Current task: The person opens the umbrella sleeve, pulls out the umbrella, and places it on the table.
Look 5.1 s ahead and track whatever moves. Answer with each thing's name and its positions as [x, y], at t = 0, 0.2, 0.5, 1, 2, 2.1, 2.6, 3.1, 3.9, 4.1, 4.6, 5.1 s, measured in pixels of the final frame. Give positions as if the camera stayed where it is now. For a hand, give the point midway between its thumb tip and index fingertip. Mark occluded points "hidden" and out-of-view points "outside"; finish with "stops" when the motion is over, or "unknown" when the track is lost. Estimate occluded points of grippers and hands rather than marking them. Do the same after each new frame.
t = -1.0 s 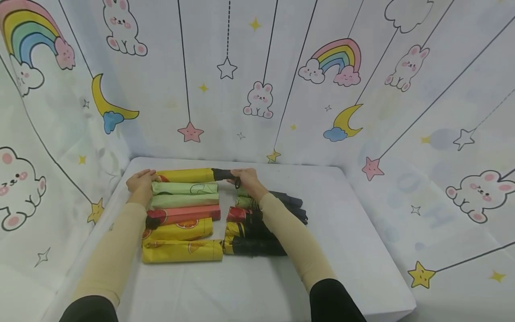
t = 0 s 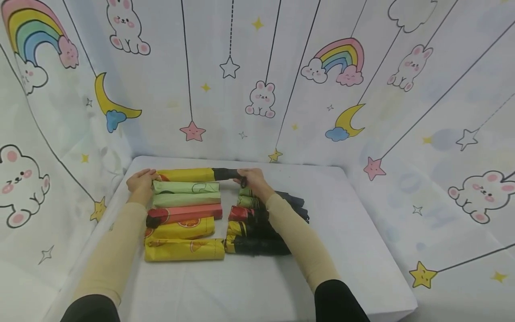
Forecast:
black and yellow folded umbrella: [224, 174] [224, 174] [224, 175] [225, 174] [227, 174] [227, 174] [230, 173] [231, 174] [234, 174] [235, 174] [238, 174] [241, 174]
right hand: [239, 170] [241, 171] [242, 171] [244, 170] [249, 170] [250, 170] [252, 169] [255, 170] [264, 170] [265, 170] [269, 170] [273, 170]

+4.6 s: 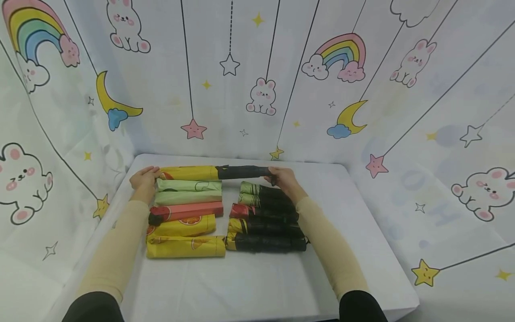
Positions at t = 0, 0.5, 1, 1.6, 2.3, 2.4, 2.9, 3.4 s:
black and yellow folded umbrella: [239, 172] [242, 172] [248, 173] [258, 173] [271, 177] [272, 176] [274, 180] [274, 182]
right hand: [270, 168] [274, 168] [280, 169] [290, 171] [303, 175] [304, 176] [306, 179] [306, 185]

